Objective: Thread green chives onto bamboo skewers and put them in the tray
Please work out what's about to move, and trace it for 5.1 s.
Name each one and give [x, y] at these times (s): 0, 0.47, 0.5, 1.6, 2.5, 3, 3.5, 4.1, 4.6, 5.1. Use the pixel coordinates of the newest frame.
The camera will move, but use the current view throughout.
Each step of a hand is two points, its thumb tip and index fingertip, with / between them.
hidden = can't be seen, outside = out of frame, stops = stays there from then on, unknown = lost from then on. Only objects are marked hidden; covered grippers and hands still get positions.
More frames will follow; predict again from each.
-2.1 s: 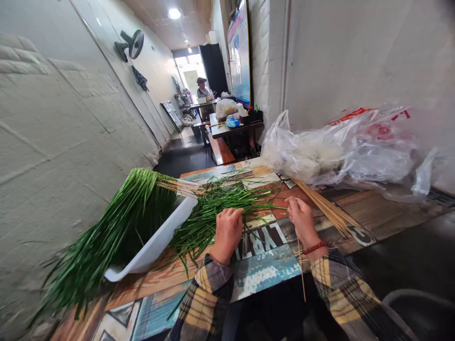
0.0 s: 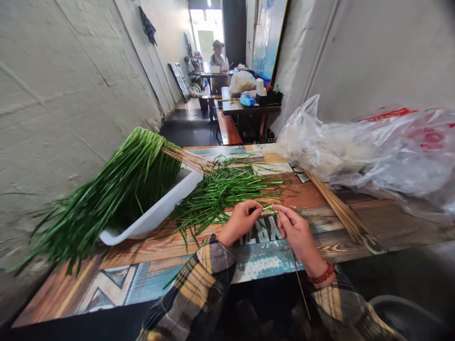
thin bamboo skewer: [294, 262] [292, 269] [293, 271] [295, 268] [297, 271] [293, 269] [292, 273] stops
green chive stalk: [262, 208] [262, 211] [263, 211] [264, 213] [269, 216] [266, 216] [255, 221] stops
left hand: [260, 210]/[264, 215] [262, 211]/[265, 216] [263, 211]/[266, 216] [267, 213]/[269, 216] [269, 218]/[269, 224] [267, 215]/[269, 220] [252, 202]/[256, 203] [243, 197]/[242, 201] [237, 203]/[239, 203] [238, 202]/[239, 205]
right hand: [279, 214]/[272, 209] [274, 224]/[268, 215] [274, 224]/[268, 215] [274, 225]/[266, 216] [274, 223]/[271, 226] [271, 223]/[269, 229] [269, 226]/[269, 233] stops

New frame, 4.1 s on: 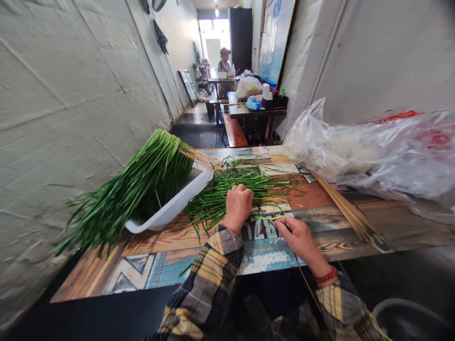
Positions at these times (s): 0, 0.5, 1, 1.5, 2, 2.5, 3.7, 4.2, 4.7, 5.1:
green chive stalk: [262, 218] [262, 217] [262, 217] [263, 216] [264, 218] [276, 217] stops
green chive stalk: hidden hidden hidden [253, 197] [262, 205] [269, 203] [276, 207] stops
left hand: [252, 194]/[250, 198] [247, 199]/[248, 199] [247, 198]/[248, 202] [254, 196]/[258, 193] [260, 190]/[263, 190] [272, 205]/[279, 194] [278, 210]/[277, 211] [278, 210]/[277, 211] [277, 210]/[277, 212] [281, 211]/[280, 212]
right hand: [277, 222]/[277, 231] [277, 222]/[276, 230] [277, 222]/[277, 231] [277, 222]/[277, 230] [278, 221]/[276, 229] [279, 220]/[276, 226] [283, 219]/[278, 214] stops

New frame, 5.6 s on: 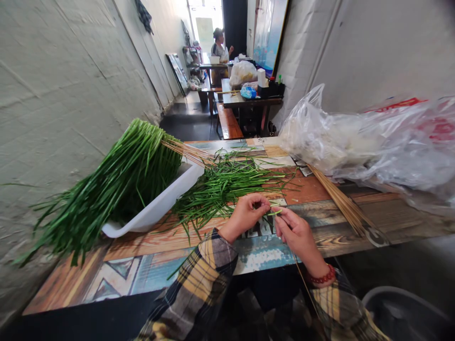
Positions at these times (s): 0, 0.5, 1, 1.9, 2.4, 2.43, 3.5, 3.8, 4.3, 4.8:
green chive stalk: [271, 214] [271, 214] [275, 212] [274, 213] [259, 216] stops
green chive stalk: [271, 208] [271, 210] [275, 209] [274, 210] [259, 213] stops
green chive stalk: hidden hidden hidden hidden hidden hidden [248, 187] [251, 190] [246, 184] [264, 177]
left hand: [271, 206]/[271, 210] [269, 207]/[269, 212] [273, 209]/[274, 213] [276, 212]/[274, 223] [235, 191]/[238, 193] [235, 190]/[237, 193] [246, 189]/[248, 188] [250, 191]/[251, 190] [245, 183]/[247, 183] [265, 182]/[267, 186]
right hand: [276, 218]/[270, 211] [277, 218]/[276, 200] [277, 217]/[277, 199] [277, 217]/[274, 226] [275, 217]/[272, 224] stops

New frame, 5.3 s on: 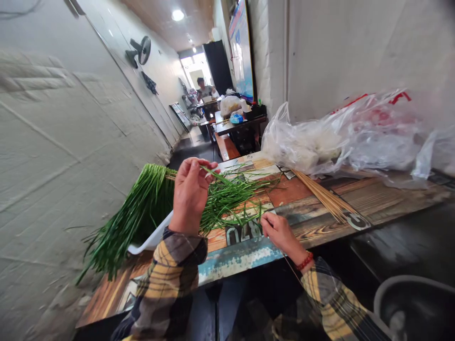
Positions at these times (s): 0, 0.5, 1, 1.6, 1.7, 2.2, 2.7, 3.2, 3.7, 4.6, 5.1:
green chive stalk: [249, 220] [249, 218] [263, 219] [265, 222] [265, 223] [265, 224] [265, 225] [265, 225] [266, 224] [265, 225] [262, 225]
green chive stalk: [249, 218] [249, 216] [263, 217] [264, 221] [265, 222] [265, 223] [265, 223] [265, 223] [266, 222] [264, 223] [261, 223]
green chive stalk: [217, 176] [246, 197] [261, 208] [261, 212] [261, 211] [262, 213] [261, 213] [262, 212] [263, 213] [263, 214] [261, 221]
left hand: [200, 161]/[201, 165] [245, 197]/[252, 194] [264, 212]/[264, 213] [261, 213]/[263, 215] [261, 213]/[262, 215] [261, 213]/[261, 214] [261, 212]/[260, 214] [261, 212]/[259, 215] [259, 211]/[263, 212] [261, 214]/[261, 220] [249, 206]/[254, 206]
right hand: [260, 219]/[261, 229] [262, 217]/[260, 224] [268, 221]/[265, 225] [269, 223]/[268, 217] [269, 223]/[267, 217] [268, 224]/[266, 216] [268, 225]/[265, 216] [269, 224]/[265, 215] [269, 223]/[266, 215] [268, 224]/[269, 209] [268, 222]/[269, 216]

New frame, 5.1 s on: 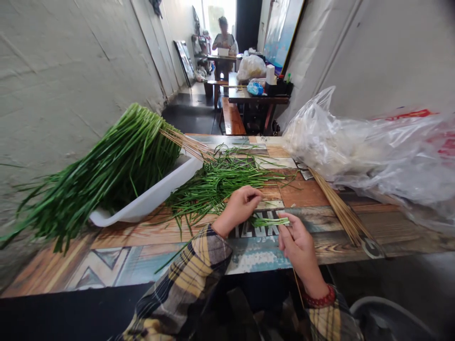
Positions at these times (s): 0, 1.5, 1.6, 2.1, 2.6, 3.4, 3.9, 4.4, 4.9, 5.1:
green chive stalk: [269, 224] [270, 224] [270, 224] [272, 224] [272, 225] [272, 225] [273, 225] [274, 225] [280, 223] [280, 224]
green chive stalk: [269, 222] [270, 223] [270, 223] [272, 222] [272, 223] [272, 223] [273, 223] [274, 223] [280, 221] [280, 222]
green chive stalk: [269, 219] [270, 221] [270, 221] [272, 220] [272, 221] [272, 221] [273, 221] [274, 222] [280, 219] [280, 220]
green chive stalk: hidden [263, 200] [265, 200] [274, 209] [274, 209] [275, 210] [275, 211] [276, 214] [280, 217] [280, 218]
left hand: [261, 199]/[266, 201] [264, 201]/[264, 202] [265, 201]/[264, 205] [273, 210]/[275, 214] [272, 210]/[276, 213] [273, 210]/[276, 215] [274, 212]/[272, 217] [277, 216]/[274, 221] [281, 221]/[278, 225] [282, 222]/[274, 233]
right hand: [280, 225]/[278, 216] [279, 225]/[276, 216] [280, 225]/[275, 216] [279, 226]/[276, 214] [280, 227]/[275, 214] [280, 227]/[275, 215] [280, 227]/[285, 206] [281, 226]/[282, 209] [281, 224]/[284, 211] [280, 225]/[280, 215]

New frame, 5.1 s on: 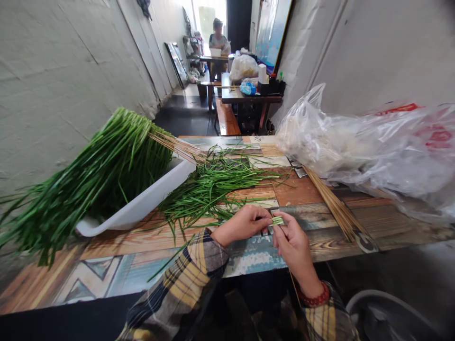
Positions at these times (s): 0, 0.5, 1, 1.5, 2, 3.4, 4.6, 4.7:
green chive stalk: [274, 224] [265, 225] [265, 226] [264, 226] [266, 226] [268, 226] [271, 224] [271, 224]
green chive stalk: [274, 222] [265, 223] [265, 224] [264, 224] [266, 224] [268, 224] stops
green chive stalk: [274, 220] [265, 221] [265, 222] [264, 222] [266, 223] [268, 223] [271, 221] [271, 221]
green chive stalk: [274, 218] [265, 219] [265, 220] [264, 221] [266, 221] [268, 221] [271, 220] [271, 220]
green chive stalk: hidden hidden hidden [265, 200] [268, 208] [271, 212] [273, 216] [273, 215]
left hand: [276, 222]/[269, 233] [260, 197]/[262, 197] [262, 197]/[262, 202] [262, 202]/[263, 205] [267, 207]/[270, 211] [272, 211]/[272, 215] [271, 213]/[270, 218] [272, 214]/[271, 220]

